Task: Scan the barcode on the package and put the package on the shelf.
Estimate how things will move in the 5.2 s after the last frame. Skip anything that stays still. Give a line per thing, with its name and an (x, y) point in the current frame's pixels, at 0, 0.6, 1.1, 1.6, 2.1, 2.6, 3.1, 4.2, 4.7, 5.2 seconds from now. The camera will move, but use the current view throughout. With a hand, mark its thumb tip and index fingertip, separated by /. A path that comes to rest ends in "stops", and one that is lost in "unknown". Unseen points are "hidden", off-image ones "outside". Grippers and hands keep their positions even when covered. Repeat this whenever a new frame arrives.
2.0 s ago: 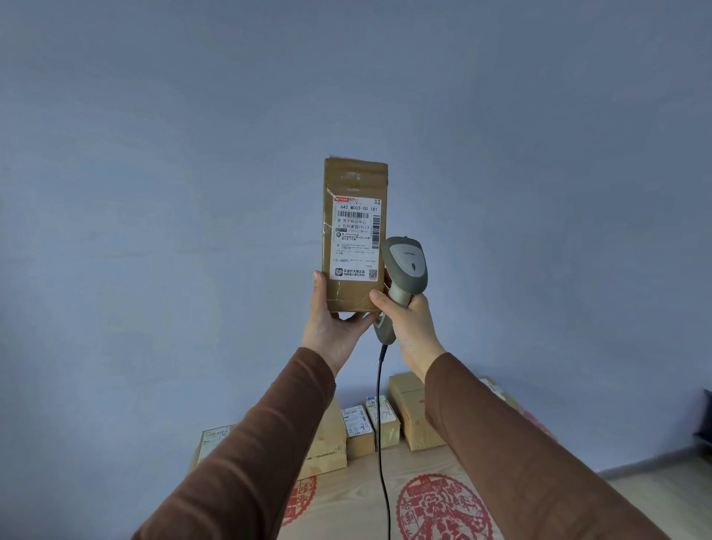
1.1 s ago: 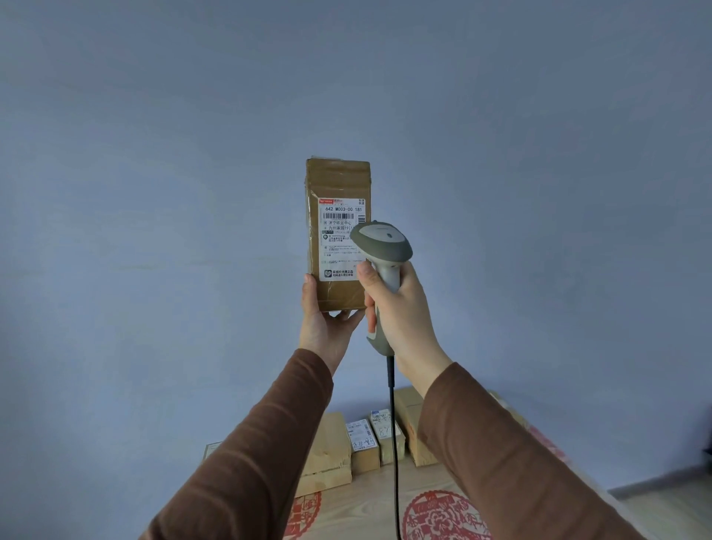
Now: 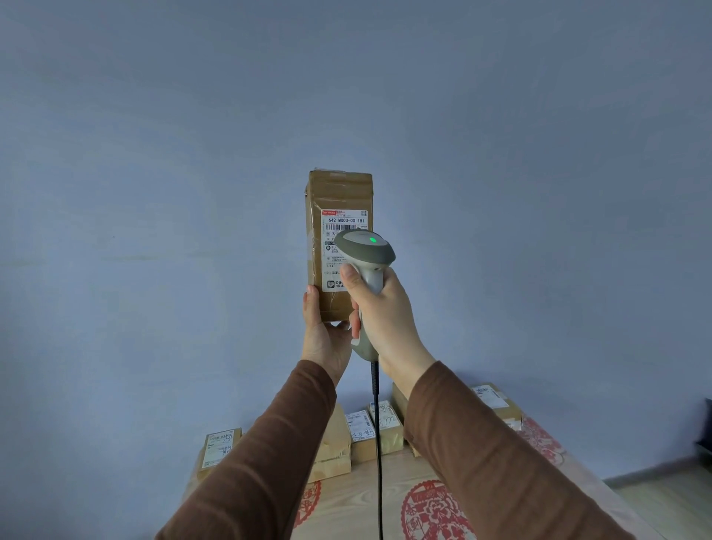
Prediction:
gray corded barcode scanner: (367, 281) (330, 296) (59, 264) outside outside outside outside (348, 410) (600, 387) (593, 383)
long cardboard box labeled 6085: (339, 245) (266, 233) outside outside outside outside outside hidden hidden hidden
left hand: (317, 285)/(337, 291) (242, 277)/(271, 278) outside outside outside outside outside (277, 427)/(242, 405) (525, 402)/(487, 387) (540, 394)/(518, 388)
right hand: (347, 262)/(353, 273) (306, 289)/(309, 282) (1, 266)/outside outside outside outside outside (325, 409)/(331, 406) (580, 385)/(583, 383) (577, 381)/(580, 381)

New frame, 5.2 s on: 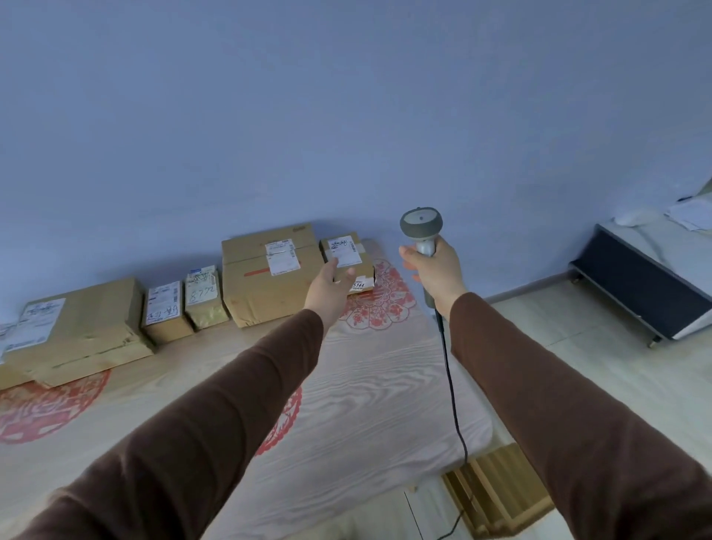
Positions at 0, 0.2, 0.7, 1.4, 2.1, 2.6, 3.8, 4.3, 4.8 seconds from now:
gray corded barcode scanner: (424, 248) (410, 248) (384, 244) (384, 252) (389, 262) (322, 342) (324, 331) outside hidden
small cardboard box labeled 5144: (348, 261) (348, 261) (349, 258) (348, 259) (317, 235) (260, 254) (216, 277) outside hidden
left hand: (352, 266)/(335, 255) (353, 265)/(337, 258) (350, 247)/(331, 246) (345, 259)/(328, 257) (299, 264)/(281, 255) (241, 324)/(204, 293) (206, 339)/(154, 319) outside unknown
right hand: (403, 246)/(409, 244) (390, 247)/(396, 245) (369, 242)/(372, 241) (371, 254)/(372, 252) (362, 266)/(368, 253) (268, 335)/(287, 334) (276, 325)/(290, 331) outside unknown

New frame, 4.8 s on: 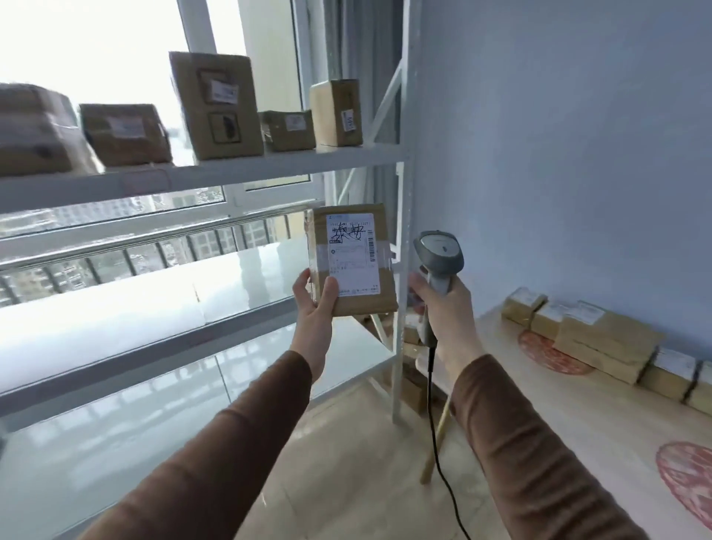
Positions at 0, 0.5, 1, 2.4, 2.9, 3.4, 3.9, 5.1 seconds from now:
gray corded barcode scanner: (436, 278) (186, 283) (44, 304) outside (48, 311) (300, 358) (609, 449) outside
small cardboard box labeled 5144: (352, 259) (110, 275) outside outside outside hidden hidden hidden
left hand: (333, 276)/(316, 268) (93, 287)/(95, 294) outside outside (11, 300)/(19, 290) (271, 334)/(282, 323) (524, 389)/(522, 369) outside
right hand: (412, 272)/(418, 269) (163, 286)/(171, 286) (16, 303)/(25, 308) outside (26, 307)/(41, 307) (285, 347)/(292, 351) (577, 421)/(581, 429) outside

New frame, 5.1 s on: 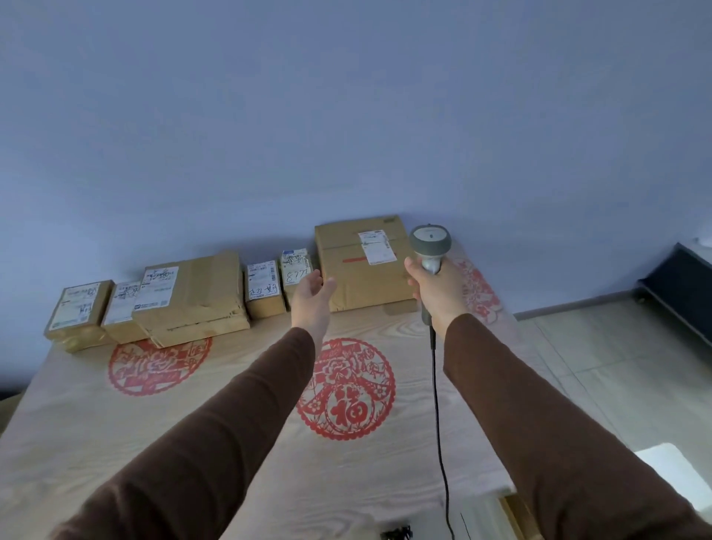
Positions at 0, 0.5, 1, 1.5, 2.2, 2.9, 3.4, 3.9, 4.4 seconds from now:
gray corded barcode scanner: (429, 264) (432, 248) (433, 257) (479, 269) (623, 329) outside outside outside outside
large cardboard box with red stripe: (365, 263) (365, 263) (369, 260) (377, 232) (414, 217) (458, 271) (465, 247) (463, 219) (471, 214)
left hand: (331, 279)/(317, 272) (342, 253)/(319, 256) (337, 272)/(326, 272) (308, 265)/(318, 270) (282, 366)/(265, 284) (375, 437)/(305, 336) (402, 384)/(331, 307) (404, 345)/(339, 288) (399, 346)/(327, 280)
right hand: (408, 260)/(412, 265) (416, 246)/(422, 248) (417, 262)/(423, 261) (450, 272)/(461, 262) (561, 332)/(581, 309) outside/(686, 520) outside/(670, 353) outside/(699, 265) outside

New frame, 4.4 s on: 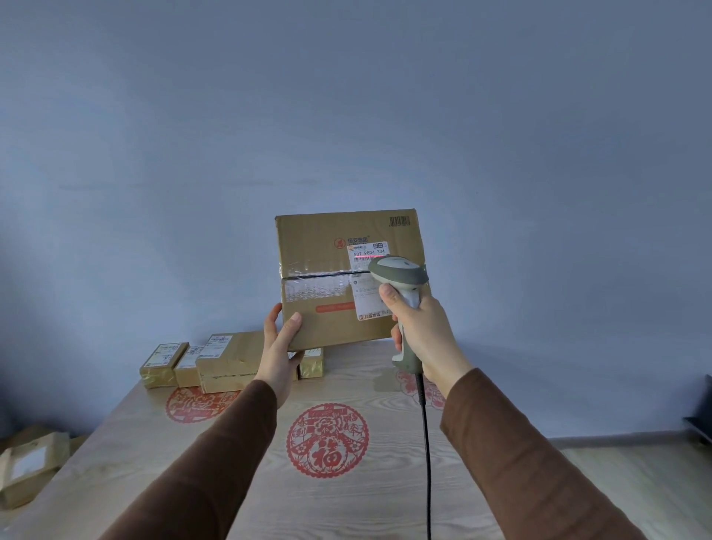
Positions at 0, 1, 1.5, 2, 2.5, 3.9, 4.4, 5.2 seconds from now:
gray corded barcode scanner: (404, 301) (254, 332) outside hidden hidden hidden hidden (147, 539)
large cardboard box with red stripe: (352, 278) (95, 336) hidden hidden hidden hidden hidden hidden
left hand: (302, 316)/(290, 302) outside unknown
right hand: (384, 281)/(388, 286) (217, 333)/(236, 320) outside unknown

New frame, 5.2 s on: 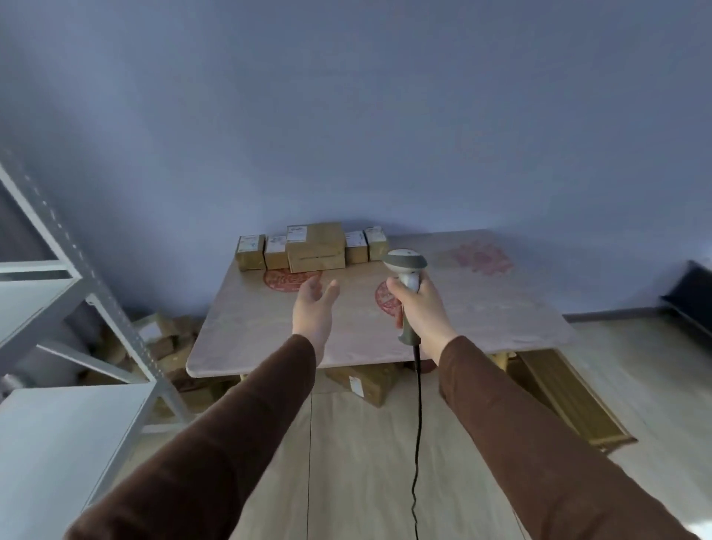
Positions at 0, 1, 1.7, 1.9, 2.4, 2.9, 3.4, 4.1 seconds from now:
gray corded barcode scanner: (407, 287) (409, 205) (397, 234) (396, 237) (430, 217) (493, 191) (526, 168) (528, 171)
small taped box marked 8772: (377, 243) (377, 243) (378, 240) (378, 242) (407, 221) (452, 191) (465, 177) (468, 175)
left hand: (334, 279)/(318, 274) (375, 218)/(365, 223) (376, 230)/(370, 232) (377, 234)/(373, 236) (404, 219)/(397, 215) (460, 191)/(441, 192) (480, 184)/(470, 183) (484, 182)/(472, 180)
right hand: (391, 278)/(396, 278) (397, 205)/(402, 206) (388, 235)/(390, 237) (388, 238)/(389, 238) (420, 221)/(423, 217) (478, 195)/(481, 190) (520, 155)/(511, 168) (520, 157)/(512, 166)

